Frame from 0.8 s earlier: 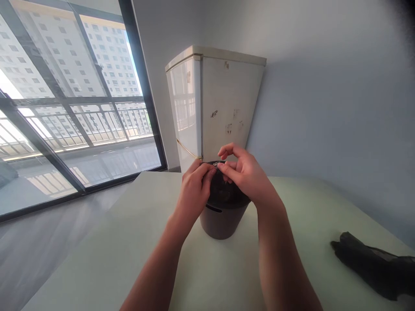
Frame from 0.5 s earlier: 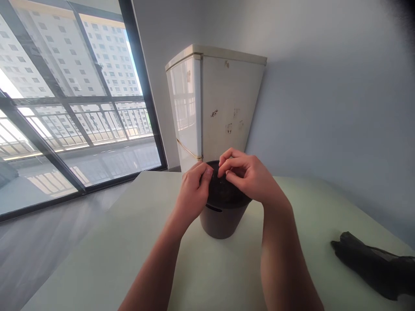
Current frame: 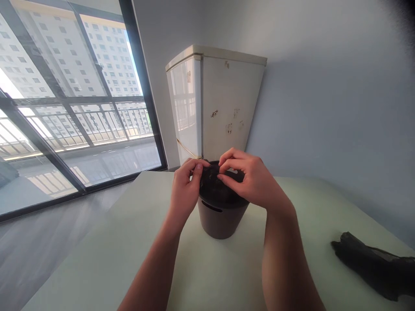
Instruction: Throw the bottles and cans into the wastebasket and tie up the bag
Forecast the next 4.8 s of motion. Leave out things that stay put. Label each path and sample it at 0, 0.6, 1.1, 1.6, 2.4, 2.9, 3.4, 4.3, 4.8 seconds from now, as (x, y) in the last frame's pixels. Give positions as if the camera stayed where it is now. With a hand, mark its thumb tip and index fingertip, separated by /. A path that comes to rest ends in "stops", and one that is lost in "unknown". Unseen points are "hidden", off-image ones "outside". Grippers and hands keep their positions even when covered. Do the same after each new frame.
brown plastic wastebasket: (222, 210) (222, 210) (222, 210) (222, 210) (223, 210) (224, 203) stops
black bag filled with bottles and cans: (217, 185) (221, 184) (219, 185) (218, 182) (237, 160) (287, 169) (371, 186) (333, 214) (341, 214)
left hand: (204, 164)/(212, 169) (194, 170)/(193, 161) (213, 176)/(213, 165) (212, 174)/(210, 162) (194, 169)/(200, 166) (199, 171)/(204, 168) (207, 176)/(207, 173) stops
right hand: (222, 174)/(225, 181) (246, 176)/(239, 178) (219, 168)/(214, 166) (217, 176)/(215, 180) (282, 138)/(282, 125) unknown

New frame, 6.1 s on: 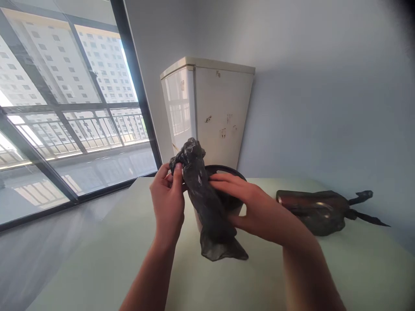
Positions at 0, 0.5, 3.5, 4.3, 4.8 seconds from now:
empty black trash bag: (206, 203) (236, 177) hidden (244, 211) (219, 181)
left hand: (186, 162)/(188, 170) (222, 185)/(212, 166) (229, 310)/(238, 298) (200, 187)/(210, 183) (173, 194)/(179, 203)
right hand: (226, 213)/(208, 191) (239, 172)/(236, 175) unknown

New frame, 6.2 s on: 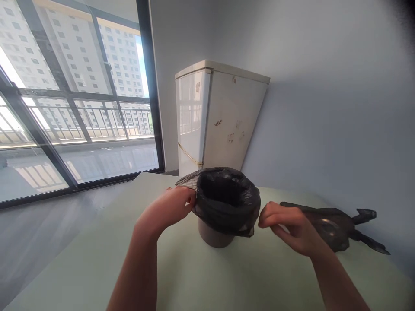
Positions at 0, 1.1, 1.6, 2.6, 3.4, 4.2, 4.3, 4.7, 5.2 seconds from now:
brown plastic wastebasket: (219, 225) (219, 225) (226, 227) (231, 220) (231, 221) (228, 220) (228, 221) (228, 220) (230, 215)
empty black trash bag: (226, 200) (232, 217) (231, 213) (228, 214) (229, 218) (226, 215) (227, 214) (226, 213) (229, 208)
left hand: (191, 203)/(193, 209) (193, 207)/(195, 212) (207, 186)/(203, 184) (208, 184)/(202, 201) (209, 185)/(210, 181) (208, 180)/(208, 172) (204, 175)/(202, 166) stops
right hand: (267, 223)/(259, 228) (243, 191)/(240, 196) (260, 273)/(244, 259) (213, 301)/(210, 284) (255, 214)/(248, 211) (227, 245)/(233, 230) (225, 244)/(231, 235) (224, 236)/(236, 238) (220, 222)/(231, 226)

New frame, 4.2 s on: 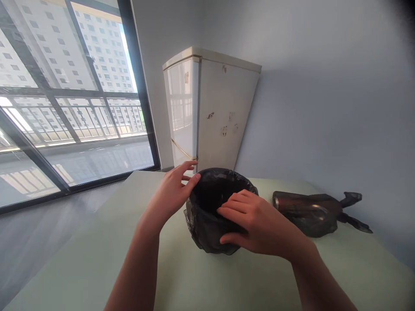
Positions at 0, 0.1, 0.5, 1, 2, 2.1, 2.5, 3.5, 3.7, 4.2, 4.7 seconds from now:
brown plastic wastebasket: (219, 214) (220, 215) (219, 214) (222, 208) (232, 201) (232, 201) (231, 202) (237, 202) (235, 204) (256, 221) (260, 199)
empty black trash bag: (219, 208) (221, 208) (221, 207) (223, 201) (233, 194) (234, 194) (232, 194) (239, 194) (237, 196) (257, 215) (262, 195)
left hand: (199, 174)/(199, 166) (194, 170)/(192, 160) (195, 171)/(192, 163) (195, 172)/(192, 163) (196, 174)/(194, 165) (196, 174)/(194, 165) (198, 175)/(196, 168) (201, 181)/(201, 182) stops
right hand: (221, 239)/(227, 223) (219, 237)/(225, 228) (218, 230)/(230, 230) (214, 216)/(225, 219) (226, 198)/(237, 205) (226, 198)/(237, 205) (228, 200)/(237, 206) (231, 201)/(231, 200) (226, 210)/(232, 208) (250, 228)/(261, 232) (247, 201)/(252, 199)

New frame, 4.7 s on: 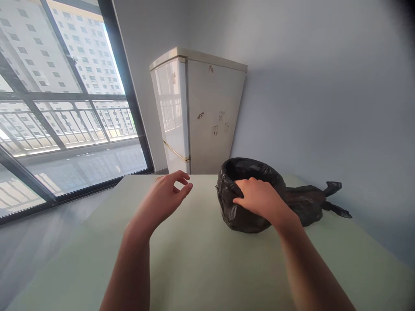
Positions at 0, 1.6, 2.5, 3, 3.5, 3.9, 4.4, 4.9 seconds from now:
brown plastic wastebasket: (248, 196) (257, 190) (291, 188) stops
black bag filled with bottles and cans: (305, 204) hidden hidden (222, 235) (212, 218) (203, 207) stops
empty black trash bag: (249, 192) (259, 187) (294, 186) stops
left hand: (191, 185)/(190, 184) (231, 208)/(229, 199) (251, 213)/(255, 204) (182, 207)/(186, 209) (211, 228)/(215, 227) (202, 217)/(204, 210) (205, 217)/(207, 217) (207, 221)/(208, 222)

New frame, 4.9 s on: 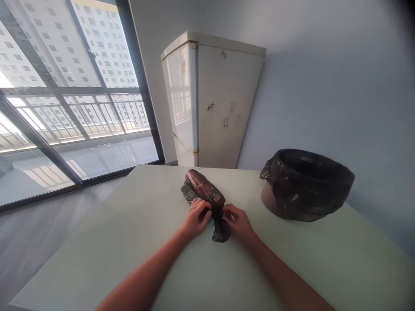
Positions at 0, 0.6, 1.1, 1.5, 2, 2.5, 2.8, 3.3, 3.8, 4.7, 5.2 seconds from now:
black bag filled with bottles and cans: (206, 198) (212, 199) (208, 197) (209, 197) (211, 200) (211, 201) (213, 201) (216, 198) (227, 205) stops
left hand: (210, 211)/(211, 212) (208, 209)/(211, 210) (211, 208)/(211, 210) (203, 205)/(206, 206) (207, 206)/(210, 203) (188, 196)/(192, 194) (192, 195)/(196, 193) (192, 194)/(193, 193) (200, 196)/(200, 192) (196, 195)/(199, 195) (197, 196)/(200, 198)
right hand: (221, 217)/(222, 212) (241, 198)/(240, 196) (224, 210)/(225, 200) (235, 200)/(235, 196) (233, 208)/(236, 200) (247, 200)/(245, 197) (236, 218)/(231, 215) (234, 208)/(225, 201) (219, 224)/(220, 232) (230, 209)/(238, 205) (233, 209)/(237, 204)

